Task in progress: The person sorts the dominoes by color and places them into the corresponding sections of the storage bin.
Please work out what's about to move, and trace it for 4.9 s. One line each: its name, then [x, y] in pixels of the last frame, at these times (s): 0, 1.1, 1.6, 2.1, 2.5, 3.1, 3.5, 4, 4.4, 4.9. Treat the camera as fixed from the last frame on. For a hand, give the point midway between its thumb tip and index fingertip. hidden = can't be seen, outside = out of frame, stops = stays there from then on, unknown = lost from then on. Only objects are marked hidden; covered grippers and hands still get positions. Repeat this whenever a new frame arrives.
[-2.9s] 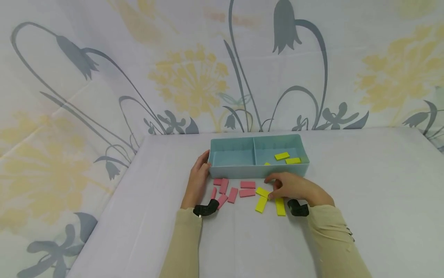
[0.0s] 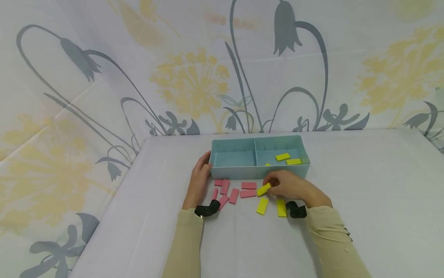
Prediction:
yellow domino: [264, 189] [263, 181] [262, 175] [266, 166] [272, 159] [277, 154] [276, 156] [276, 157] [276, 162] [276, 162]
right hand: [268, 188] [266, 180] [266, 175] [268, 167] [275, 158] [280, 154] [279, 155] stops

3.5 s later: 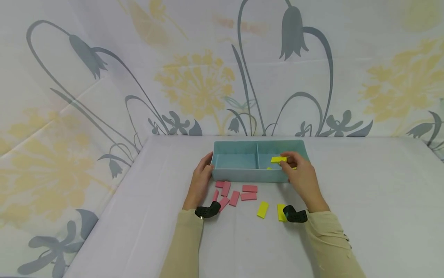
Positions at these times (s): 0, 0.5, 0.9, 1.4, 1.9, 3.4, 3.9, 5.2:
right hand: [281, 158] [280, 159] [279, 161] [279, 160] [281, 159] [269, 195] [268, 201] [263, 205]

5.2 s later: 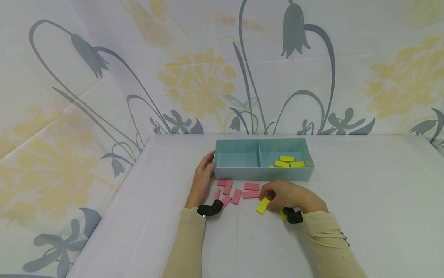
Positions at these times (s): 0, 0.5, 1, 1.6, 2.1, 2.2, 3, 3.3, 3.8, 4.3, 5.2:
yellow domino: [263, 205] [261, 203] [260, 196] [260, 189] [262, 183] [262, 181] [266, 166] [270, 158] [271, 161] [271, 160] [266, 161]
right hand: [266, 204] [266, 202] [266, 196] [265, 186] [267, 177] [267, 176] [273, 162] [275, 159] [273, 161] stops

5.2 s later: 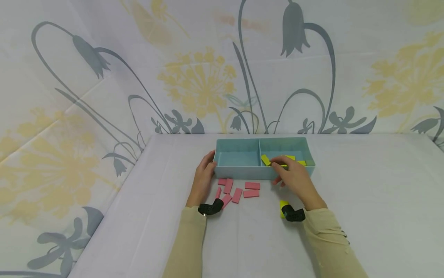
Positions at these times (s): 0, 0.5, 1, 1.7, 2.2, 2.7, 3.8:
yellow domino: [284, 208] [284, 208] [284, 208] [284, 208] [284, 208] [283, 209] [272, 203]
right hand: [272, 163] [274, 162] [273, 161] [271, 185] [278, 192] [275, 197] [272, 194]

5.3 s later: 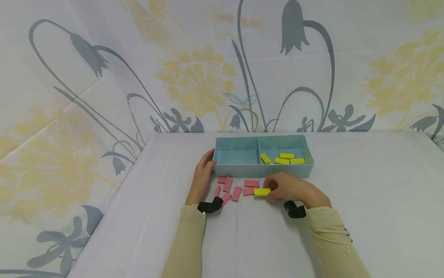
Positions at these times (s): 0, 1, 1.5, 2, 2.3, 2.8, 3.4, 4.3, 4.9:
yellow domino: [262, 192] [263, 180] [262, 176] [265, 168] [269, 161] [274, 157] [276, 156] [271, 154] [271, 154]
right hand: [267, 193] [267, 179] [267, 172] [270, 165] [273, 159] [280, 154] stops

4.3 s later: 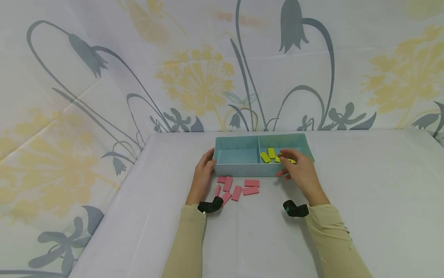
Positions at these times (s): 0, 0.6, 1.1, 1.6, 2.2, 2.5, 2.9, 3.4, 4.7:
left hand: [216, 154] [216, 154] [216, 155] [216, 155] [216, 155] [216, 155] [216, 155] [217, 160] [224, 186]
right hand: [281, 154] [281, 155] [283, 150] [300, 144] [312, 145] [313, 148] [312, 149] stops

